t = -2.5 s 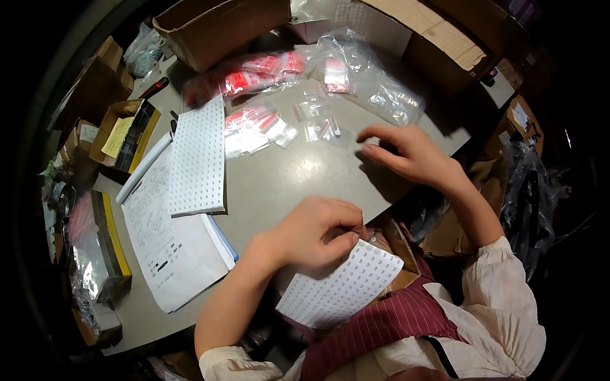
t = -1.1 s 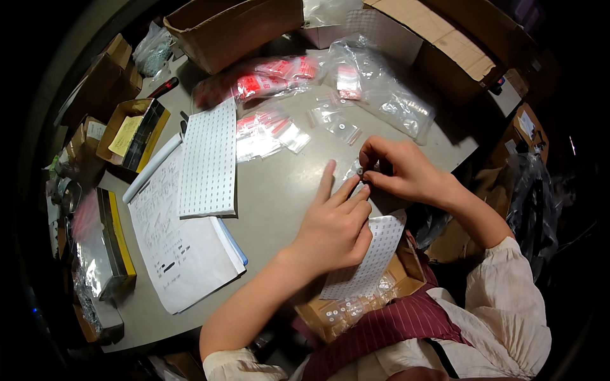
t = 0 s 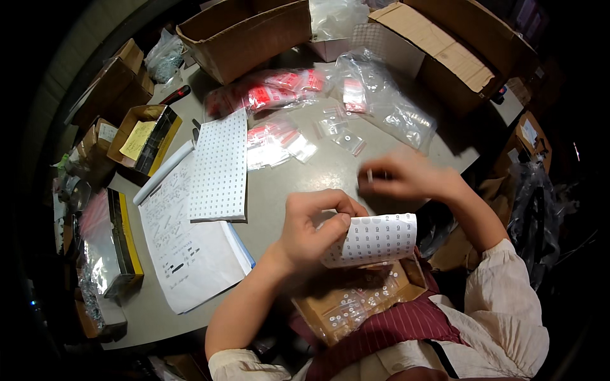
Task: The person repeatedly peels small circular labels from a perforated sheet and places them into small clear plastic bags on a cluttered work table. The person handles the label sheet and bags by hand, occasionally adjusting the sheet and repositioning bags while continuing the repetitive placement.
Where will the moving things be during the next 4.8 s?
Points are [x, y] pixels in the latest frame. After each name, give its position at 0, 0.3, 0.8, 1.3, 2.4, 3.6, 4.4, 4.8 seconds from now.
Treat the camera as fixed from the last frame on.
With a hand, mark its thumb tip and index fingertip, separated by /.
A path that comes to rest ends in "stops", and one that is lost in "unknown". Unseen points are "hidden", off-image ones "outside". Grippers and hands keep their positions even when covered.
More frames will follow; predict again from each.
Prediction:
single white label sheet: [372, 240] [367, 244] [364, 245] [365, 246] [368, 247] [343, 243] [344, 240] [347, 239]
small clear zip bag: [349, 142] [334, 178] [368, 164] [360, 162] [360, 168] hidden hidden hidden
left hand: [343, 223]/[358, 219] [348, 222]/[360, 210] [346, 216]/[344, 208] [346, 216]/[346, 207] [352, 217]/[352, 209] [341, 196]/[337, 191] [326, 182]/[323, 183] [336, 187]/[331, 180]
right hand: [371, 185]/[365, 177] [372, 183]/[351, 176] [376, 152]/[362, 145] [359, 148]/[342, 142] [375, 167]/[380, 151] [371, 195]/[356, 179] [357, 187]/[348, 176] [326, 115]/[328, 112]

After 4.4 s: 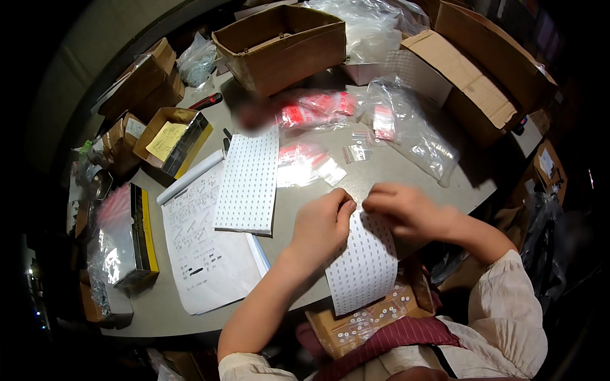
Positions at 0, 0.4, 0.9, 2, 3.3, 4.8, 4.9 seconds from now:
single white label sheet: [363, 261] [367, 261] [371, 266] [375, 276] [374, 279] [374, 285] [375, 285]
small clear zip bag: [356, 153] [358, 152] [382, 201] [387, 195] hidden hidden hidden
small clear zip bag: [361, 138] [361, 138] [361, 138] [361, 138] [357, 185] [370, 188] [369, 190]
left hand: [352, 205]/[349, 205] [361, 210]/[357, 203] [368, 228]/[369, 212] [374, 244]/[380, 228] [377, 246]/[380, 231] [377, 246]/[384, 239] [378, 246]/[383, 240]
right hand: [381, 212]/[374, 201] [356, 139]/[359, 136] [391, 157]/[390, 156] [406, 206]/[396, 197] [385, 196]/[370, 181] [375, 180]/[363, 167] [375, 182]/[363, 172]

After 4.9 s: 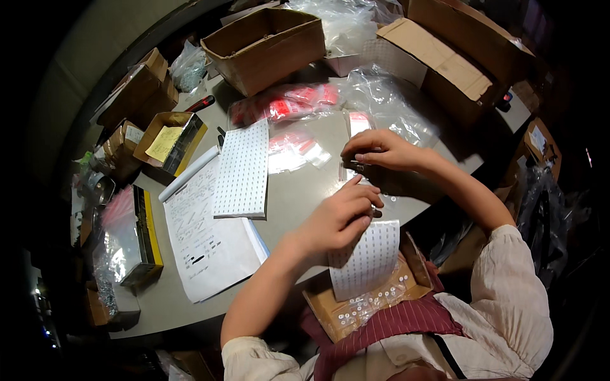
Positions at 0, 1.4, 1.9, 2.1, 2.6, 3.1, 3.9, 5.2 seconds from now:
single white label sheet: [365, 260] [302, 249] [310, 207] [316, 199] [322, 217] [321, 223] [315, 228] [320, 225]
left hand: [364, 222]/[369, 216] [263, 237]/[249, 205] [278, 175]/[280, 161] [290, 171]/[300, 170] [301, 191]/[307, 176] [298, 185]/[292, 175] [294, 183]/[292, 187] [296, 184]/[295, 180]
right hand: [359, 165]/[346, 156] [351, 155]/[341, 150] [318, 144]/[316, 143] [321, 138]/[313, 124] [319, 182]/[306, 161] [319, 188]/[312, 168] [323, 183]/[315, 175] [323, 182]/[320, 179]

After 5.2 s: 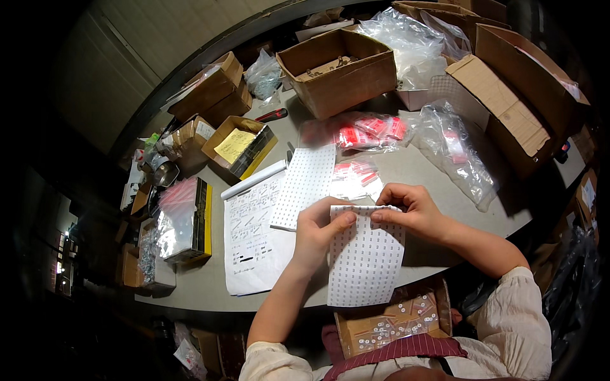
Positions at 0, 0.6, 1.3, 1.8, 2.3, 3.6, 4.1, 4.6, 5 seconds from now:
single white label sheet: [366, 255] [366, 255] [377, 251] [371, 250] [365, 260] [285, 277] [308, 295] [345, 302] [351, 298]
stack of white label sheets: [304, 186] [304, 186] [304, 186] [304, 186] [304, 186] [289, 189] [294, 243] [340, 259] [341, 259]
left hand: [353, 214]/[353, 209] [351, 214]/[352, 211] [341, 204]/[348, 203] [347, 206]/[352, 208] [340, 203]/[346, 207] [244, 255]/[255, 242] [267, 260]/[276, 249] [326, 288]/[328, 277] [332, 285]/[334, 273]
right hand: [378, 217]/[376, 213] [375, 217]/[378, 208] [385, 193]/[397, 188] [378, 204]/[381, 196] [378, 204]/[377, 205] [311, 202]/[304, 195] [361, 253]/[339, 261] [348, 251]/[330, 228] [348, 241]/[333, 225]

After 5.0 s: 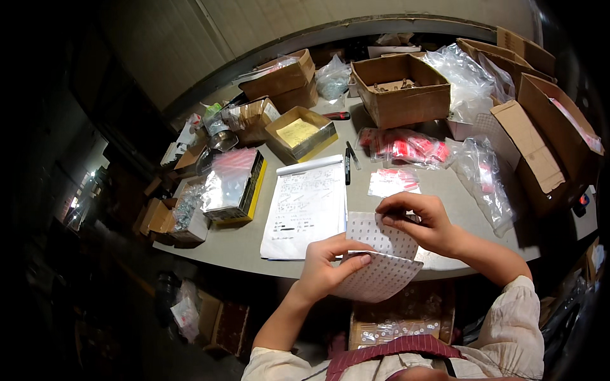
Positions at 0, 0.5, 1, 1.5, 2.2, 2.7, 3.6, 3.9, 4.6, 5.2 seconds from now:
single white label sheet: [377, 274] [373, 268] [376, 267] [378, 266] [368, 266] [377, 262] [377, 258] [373, 256] stops
stack of white label sheets: [380, 234] [362, 228] [365, 222] [369, 224] [368, 215] [370, 223] [376, 209] [367, 201] [368, 200] [363, 200]
left hand: [365, 259]/[369, 250] [355, 252]/[361, 242] [355, 242]/[361, 235] [355, 245]/[361, 238] [350, 246]/[354, 239] [359, 246]/[365, 236] [361, 242]/[365, 232] [360, 236]/[362, 224] [360, 233]/[360, 222] [356, 232]/[357, 221]
right hand: [388, 224]/[380, 208] [375, 238]/[363, 209] [378, 232]/[364, 200] [378, 240]/[363, 214] [382, 219]/[369, 177] [380, 240]/[358, 202] [389, 196]/[377, 195] [384, 209]/[378, 178] [388, 210]/[379, 176] [388, 205]/[379, 177]

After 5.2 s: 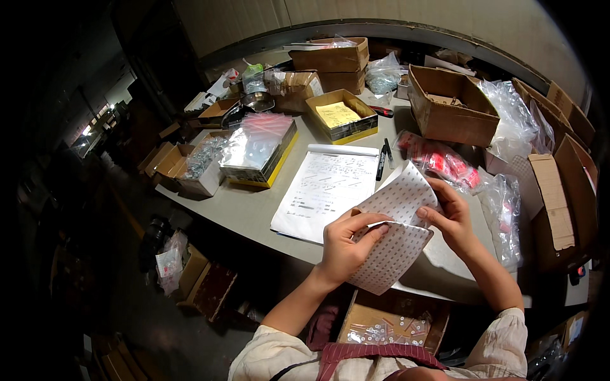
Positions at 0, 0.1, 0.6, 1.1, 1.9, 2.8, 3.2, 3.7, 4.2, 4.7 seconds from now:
single white label sheet: [389, 255] [386, 256] [385, 252] [380, 256] [357, 261] [388, 254] [408, 249] [404, 253] [400, 245] [401, 246]
stack of white label sheets: [398, 200] [402, 199] [403, 211] [409, 216] [369, 208] [410, 224] [420, 227] [414, 217] [412, 209] [415, 211]
left hand: [382, 230]/[385, 219] [378, 228]/[382, 216] [374, 229]/[380, 216] [367, 227]/[371, 220] [344, 217]/[346, 211] [397, 269]/[399, 265] [378, 250]/[391, 239] [388, 235]/[396, 222] [389, 220]/[395, 206] [390, 221]/[396, 209]
right hand: [420, 212]/[418, 182] [423, 210]/[421, 182] [419, 220]/[414, 192] [424, 199]/[423, 177] [433, 223]/[425, 189] [443, 219]/[444, 214] [434, 231]/[438, 214] [426, 225]/[423, 216] [423, 214]/[422, 200] [428, 211]/[426, 192]

